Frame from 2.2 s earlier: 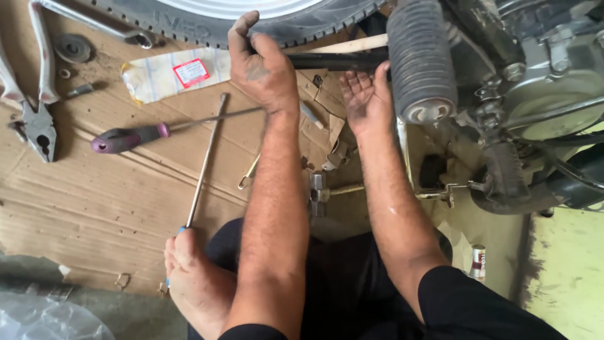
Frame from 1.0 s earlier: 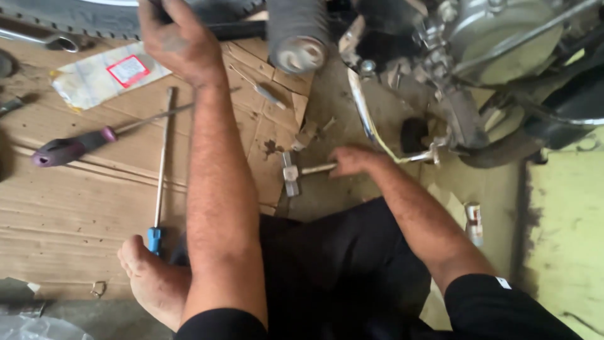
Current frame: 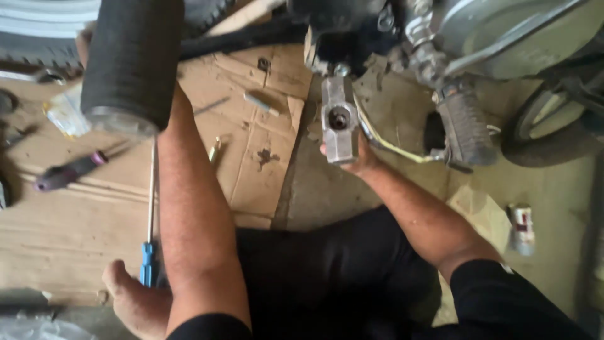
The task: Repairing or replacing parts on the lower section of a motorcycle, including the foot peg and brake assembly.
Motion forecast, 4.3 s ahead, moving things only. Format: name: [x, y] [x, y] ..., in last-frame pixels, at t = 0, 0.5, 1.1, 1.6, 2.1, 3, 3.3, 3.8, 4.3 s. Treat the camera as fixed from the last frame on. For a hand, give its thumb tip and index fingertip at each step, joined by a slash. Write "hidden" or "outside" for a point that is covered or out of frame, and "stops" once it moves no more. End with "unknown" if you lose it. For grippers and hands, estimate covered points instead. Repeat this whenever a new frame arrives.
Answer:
small steel sledge hammer: [340, 123] [349, 113] [332, 164] [305, 145] [337, 146] [323, 121] [337, 129] [344, 136] [329, 129]
left hand: [114, 44]/[115, 44] [104, 60]/[107, 59] [97, 45]/[95, 27] [92, 51]/[93, 37] [104, 42]/[124, 45] [121, 42]/[112, 25] [122, 34]/[119, 23] [134, 33]/[127, 26] [155, 40]/[154, 27]
right hand: [325, 161]/[323, 138] [325, 149]/[329, 138] [325, 164]/[322, 152] [317, 153]/[321, 142] [311, 168]/[320, 173] [316, 141]/[323, 146] [322, 154]/[330, 159] [330, 158]/[339, 163] [320, 143]/[325, 145]

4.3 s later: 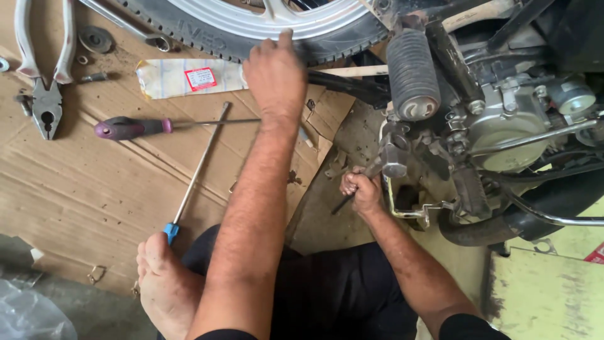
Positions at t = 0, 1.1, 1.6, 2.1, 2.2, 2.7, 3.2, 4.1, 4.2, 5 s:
small steel sledge hammer: [379, 165] [376, 170] [373, 160] [365, 157] [386, 176] [365, 158] [344, 140] [276, 171] [294, 177] [296, 176]
left hand: [288, 52]/[288, 43] [306, 38]/[290, 50] [298, 39]/[282, 52] [288, 30]/[277, 41] [290, 37]/[277, 49] [290, 34]/[277, 46] [274, 27]/[259, 21] [422, 91]/[399, 58] [426, 98]/[407, 59] [419, 106]/[410, 75]
right hand: [352, 175]/[357, 178] [346, 179]/[348, 188] [345, 170]/[350, 179] [341, 172]/[346, 173] [356, 174]/[358, 175] [338, 164]/[344, 170] [325, 148]/[327, 153] [303, 184]/[310, 165] [323, 181]/[324, 163] [401, 184]/[399, 176]

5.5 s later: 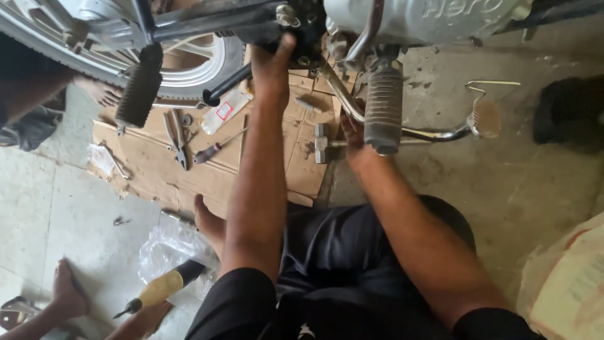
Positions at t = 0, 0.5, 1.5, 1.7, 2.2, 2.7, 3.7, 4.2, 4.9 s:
small steel sledge hammer: [333, 144] [333, 144] [338, 146] [329, 150] [323, 139] [342, 122] [320, 108] [316, 124] [306, 162]
left hand: [294, 38]/[273, 19] [299, 69]/[285, 62] [300, 74]/[280, 63] [303, 77]/[277, 55] [304, 83]/[282, 68] [287, 69]/[291, 73] [294, 68]/[287, 80] [282, 89]/[279, 99] [273, 107]/[259, 86]
right hand: [375, 110]/[365, 107] [381, 121]/[369, 114] [360, 152]/[361, 146] [340, 161]/[353, 152] [312, 147]/[316, 146] [328, 135]/[335, 118] [319, 131]/[328, 140] [322, 140]/[329, 131] [337, 162]/[343, 154]

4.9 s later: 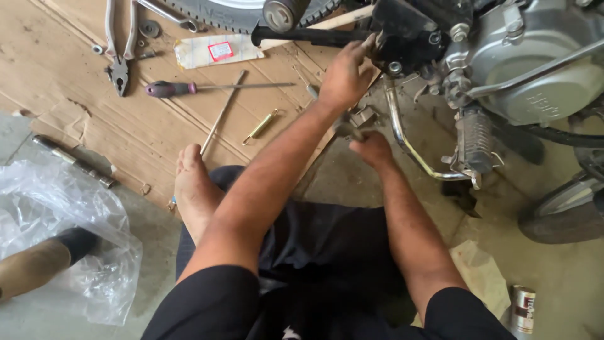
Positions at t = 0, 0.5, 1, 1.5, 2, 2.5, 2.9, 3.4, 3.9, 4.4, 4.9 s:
small steel sledge hammer: [349, 130] [331, 158] stops
bent metal bracket: [364, 117] [364, 117] [364, 117] [365, 118] [344, 109] [337, 97] [322, 79] [340, 72] [378, 51] [373, 20] [368, 27]
left hand: [371, 64]/[373, 37] [268, 52]/[261, 41] [279, 65]/[266, 66] [300, 94]/[290, 89] [331, 108]/[338, 95] [335, 91]/[343, 85] [300, 57]/[319, 50] [317, 47]/[328, 50] [346, 72]/[351, 75] [350, 21]/[357, 20] [350, 20]/[355, 17]
right hand: [353, 142]/[356, 138] [346, 166]/[347, 154] [350, 162]/[357, 162] [367, 127]/[374, 107] [348, 110]/[346, 111] [351, 101]/[348, 99] [361, 102]/[352, 89] [358, 91]/[363, 78] [402, 61]/[409, 49] [400, 59]/[433, 32] [395, 60]/[438, 29]

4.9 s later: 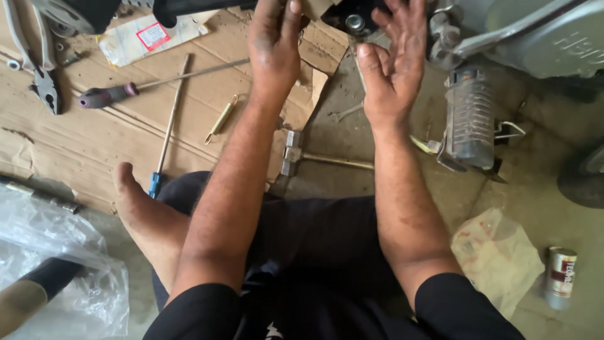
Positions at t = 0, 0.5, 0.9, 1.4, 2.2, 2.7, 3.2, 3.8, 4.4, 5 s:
bent metal bracket: [321, 7] [373, 29] [349, 23] [286, 35] [303, 41] [306, 37] [293, 44] [304, 59] [300, 48] [300, 37]
left hand: [296, 3]/outside [326, 43]/[336, 32] [312, 35]/[293, 26] [258, 20]/outside [262, 23]/[261, 17] [261, 31]/outside [274, 39]/[280, 15] [298, 37]/[288, 7] [284, 27]/[288, 9] [292, 38]/[300, 6]
right hand: [360, 52]/[412, 3] [391, 55]/[415, 7] [371, 47]/[413, 3] [333, 73]/[342, 37] [335, 61]/[347, 29] [343, 58]/[347, 29] [352, 57]/[345, 59] [323, 94]/[334, 64] [326, 92]/[324, 57] [323, 95]/[324, 69]

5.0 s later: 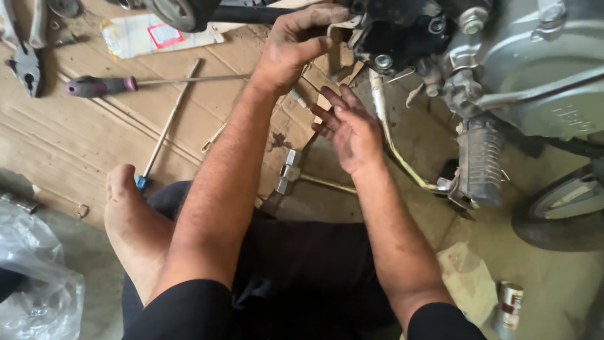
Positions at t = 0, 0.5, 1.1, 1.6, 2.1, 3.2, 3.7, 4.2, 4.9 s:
bent metal bracket: [340, 45] [348, 53] [375, 24] [369, 9] [348, 9] outside outside hidden hidden
left hand: [327, 44]/[343, 15] [329, 55]/[344, 11] [336, 35]/[343, 26] [338, 24]/[337, 26] [320, 21]/[325, 1] [307, 33]/[294, 1] [324, 16]/[303, 6] outside [325, 1]/outside
right hand: [344, 107]/[343, 81] [371, 92]/[357, 83] [370, 79]/[409, 37] [379, 67]/[427, 21] [372, 72]/[415, 23] [367, 71]/[408, 29] [358, 66]/[414, 29] [363, 68]/[405, 27] [358, 67]/[403, 33]

